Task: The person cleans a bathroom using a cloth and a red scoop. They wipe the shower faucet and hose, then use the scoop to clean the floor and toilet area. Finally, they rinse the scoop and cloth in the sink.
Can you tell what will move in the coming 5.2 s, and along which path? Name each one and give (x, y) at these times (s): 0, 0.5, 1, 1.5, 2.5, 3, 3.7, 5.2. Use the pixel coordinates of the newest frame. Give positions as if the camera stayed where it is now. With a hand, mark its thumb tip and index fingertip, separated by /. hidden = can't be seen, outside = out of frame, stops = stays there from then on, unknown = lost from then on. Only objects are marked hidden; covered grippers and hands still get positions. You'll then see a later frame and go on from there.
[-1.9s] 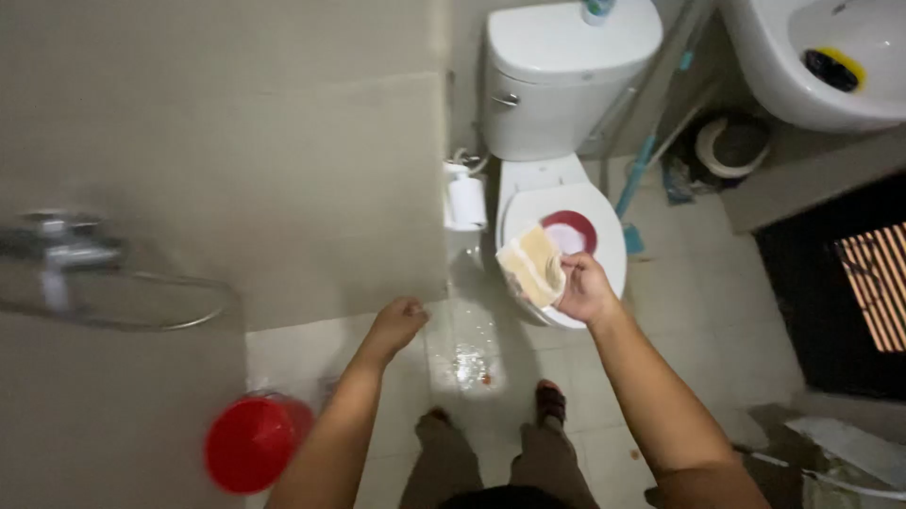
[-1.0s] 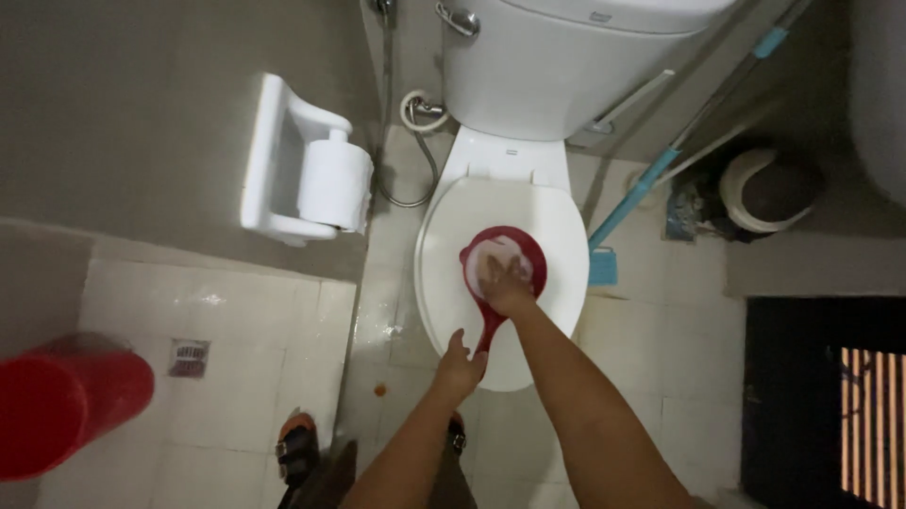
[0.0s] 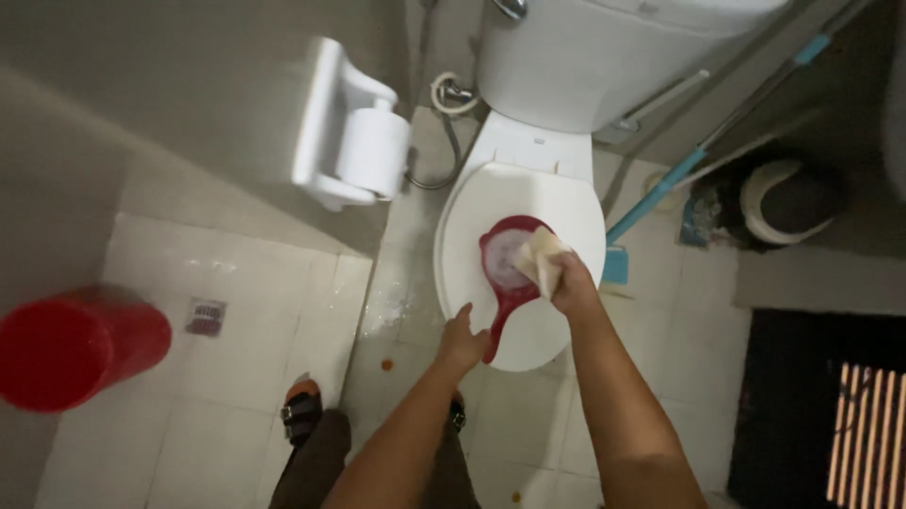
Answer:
pale yellow cloth: (539, 260) (349, 319) outside hidden hidden hidden hidden hidden
left hand: (486, 331)/(466, 303) (298, 303)/(340, 291) outside outside outside outside outside outside
right hand: (555, 255)/(546, 237) (348, 325)/(350, 288) outside unknown

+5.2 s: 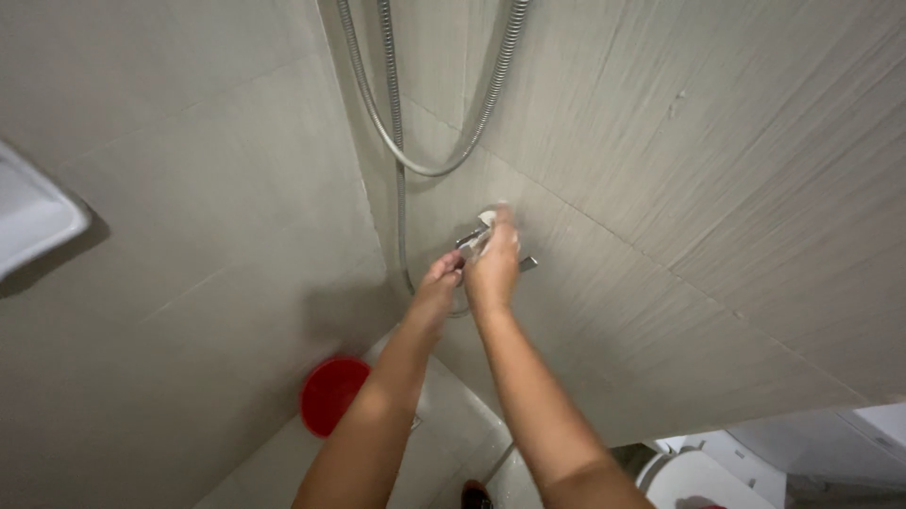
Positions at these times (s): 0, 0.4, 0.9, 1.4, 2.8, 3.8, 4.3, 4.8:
pale yellow cloth: (490, 222) (469, 257) (513, 290) (527, 275) (449, 284) (470, 304) (479, 283) (439, 314)
metal faucet supply hose: (401, 198) (401, 198) (401, 198) (401, 198) (401, 198) (401, 198) (365, 219) (325, 231)
left hand: (457, 274)/(461, 253) (453, 271)/(463, 254) (466, 291)/(459, 271) (485, 281)/(495, 280) (422, 307)/(431, 299) (445, 299)/(449, 285) (463, 315)/(466, 305) (415, 348)/(413, 344)
right hand: (478, 240)/(488, 211) (463, 279)/(467, 266) (503, 306)/(511, 290) (518, 280)/(536, 279) (456, 277)/(456, 266) (469, 283)/(471, 285) (478, 268)/(481, 249) (452, 281)/(447, 290)

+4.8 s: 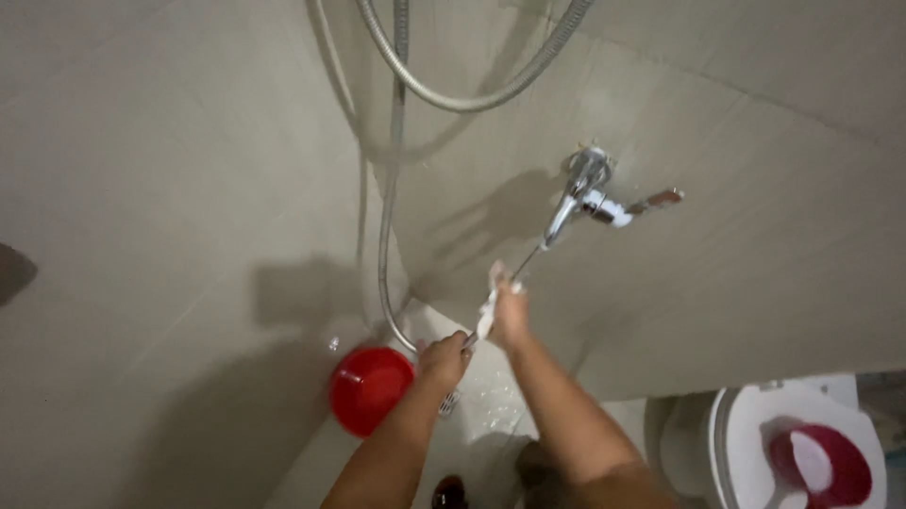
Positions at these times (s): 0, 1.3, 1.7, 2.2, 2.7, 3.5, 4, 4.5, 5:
pale yellow cloth: (490, 308) (511, 341) (446, 349) (456, 329) (452, 297) (451, 331) (439, 273) (434, 279) (426, 209)
metal faucet supply hose: (385, 269) (422, 308) (422, 306) (420, 311) (407, 292) (394, 316) (408, 297) (404, 306) (400, 333)
left hand: (470, 352)/(464, 347) (442, 335)/(437, 323) (438, 326)/(456, 320) (438, 326)/(467, 324) (443, 333)/(450, 320) (430, 296)/(438, 282) (424, 292)/(454, 284) (427, 286)/(399, 277) (447, 292)/(452, 280)
right hand: (499, 267)/(492, 278) (516, 324)/(517, 325) (438, 354)/(449, 338) (453, 322)/(448, 334) (461, 264)/(441, 278) (453, 305)/(441, 307) (437, 276)/(442, 260) (448, 258)/(428, 262) (453, 169)/(426, 185)

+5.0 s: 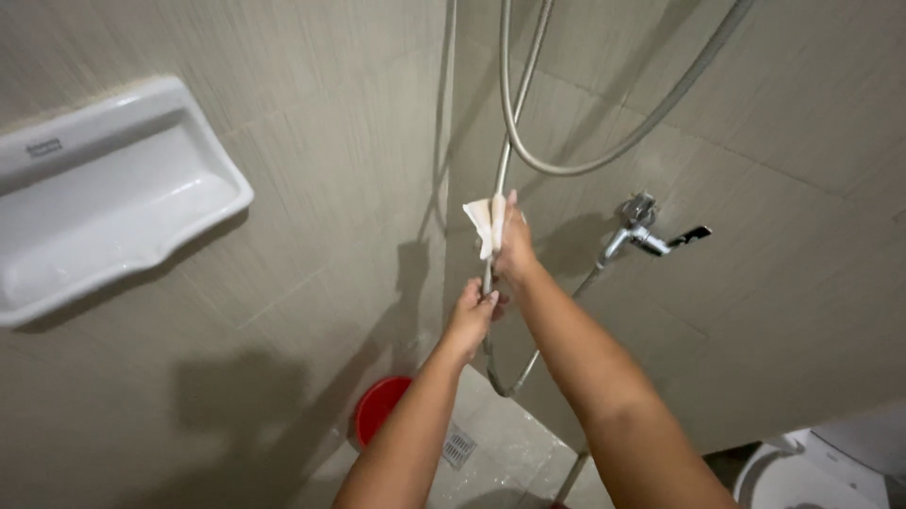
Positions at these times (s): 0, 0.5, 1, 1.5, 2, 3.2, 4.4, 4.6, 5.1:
pale yellow cloth: (487, 223) (500, 170) (492, 176) (512, 126) (520, 53) outside outside outside outside
metal faucet supply hose: (490, 262) (502, 233) (497, 209) (504, 190) (520, 144) (507, 38) outside outside outside
metal showerhead hose: (563, 171) (563, 171) (563, 171) (563, 171) (563, 171) (563, 171) (645, 145) (636, 127) (625, 121)
left hand: (495, 293)/(499, 285) (500, 275)/(503, 269) (509, 225)/(509, 232) (504, 212)/(510, 229) (515, 179)/(523, 175) (516, 52)/(513, 34) outside outside outside
right hand: (514, 194)/(490, 205) (517, 146)/(503, 155) (486, 168)/(496, 162) (529, 97)/(514, 100) (522, 23)/(553, 17) outside outside outside outside

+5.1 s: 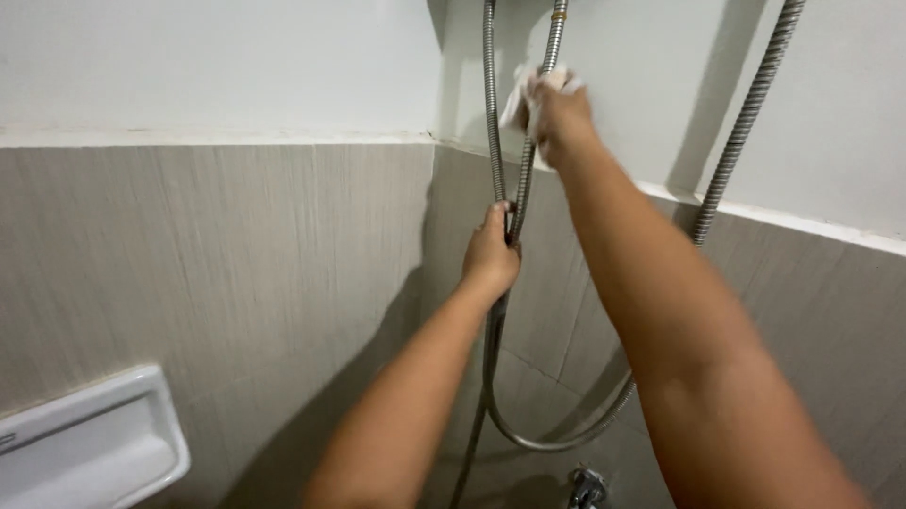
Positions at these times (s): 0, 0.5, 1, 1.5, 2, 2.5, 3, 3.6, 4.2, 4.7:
pale yellow cloth: (532, 99) (537, 72) (516, 155) (517, 230) (506, 316) (486, 409) (490, 452) outside outside outside
metal faucet supply hose: (517, 226) (518, 222) (504, 241) (508, 304) (489, 396) (474, 488) outside (496, 481) outside outside
metal showerhead hose: (544, 447) (520, 430) (517, 419) (553, 414) (570, 481) (550, 487) outside stops
left hand: (511, 242)/(504, 203) (506, 249)/(508, 218) (511, 224)/(503, 199) (518, 267)/(488, 242) (517, 368)/(502, 348) (501, 458)/(495, 439) (481, 478)/(482, 464) (466, 500)/(481, 498) outside outside
right hand: (536, 79)/(543, 76) (568, 36)/(542, 61) (500, 160)/(536, 124) (518, 220)/(526, 210) (510, 313)/(514, 303) (494, 403)/(492, 392) (487, 462)/(501, 427) outside/(487, 505) outside outside

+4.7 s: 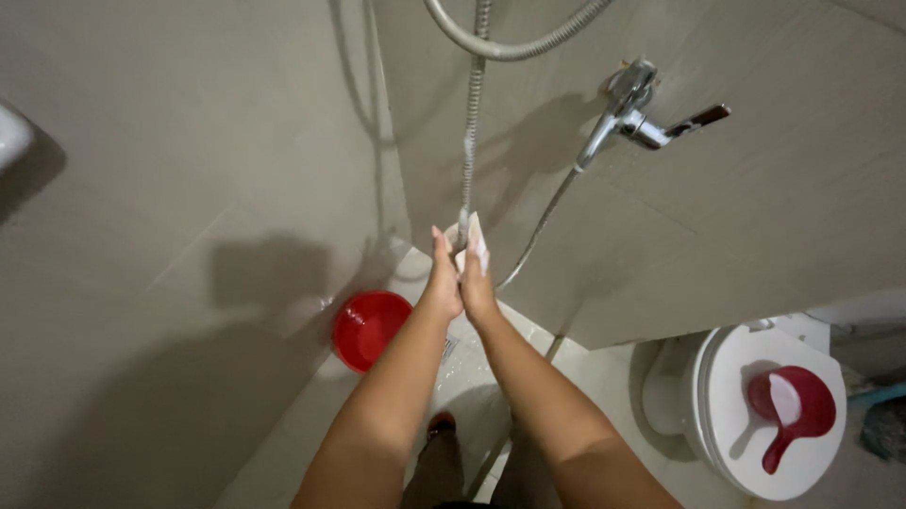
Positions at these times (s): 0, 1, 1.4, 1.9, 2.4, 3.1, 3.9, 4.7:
pale yellow cloth: (470, 243) (502, 276) (571, 295) (635, 334) (659, 334) (612, 346) (739, 396) (844, 470)
red scoop: (791, 406) (791, 406) (791, 406) (791, 406) (791, 406) (791, 406) (791, 406) (760, 393)
metal faucet supply hose: (466, 198) (462, 239) (461, 210) stops
left hand: (435, 233)/(474, 235) (487, 282)/(484, 273) (526, 293)/(514, 285) (631, 328)/(629, 322) (640, 331)/(627, 320) (609, 353)/(604, 347) (727, 385)/(738, 393) (741, 440)/(721, 425)
right hand: (477, 247)/(465, 239) (503, 278)/(498, 274) (583, 302)/(574, 290) (648, 335)/(644, 325) (685, 333)/(679, 325) (618, 344)/(598, 345) (746, 396)/(735, 379) (872, 478)/(849, 461)

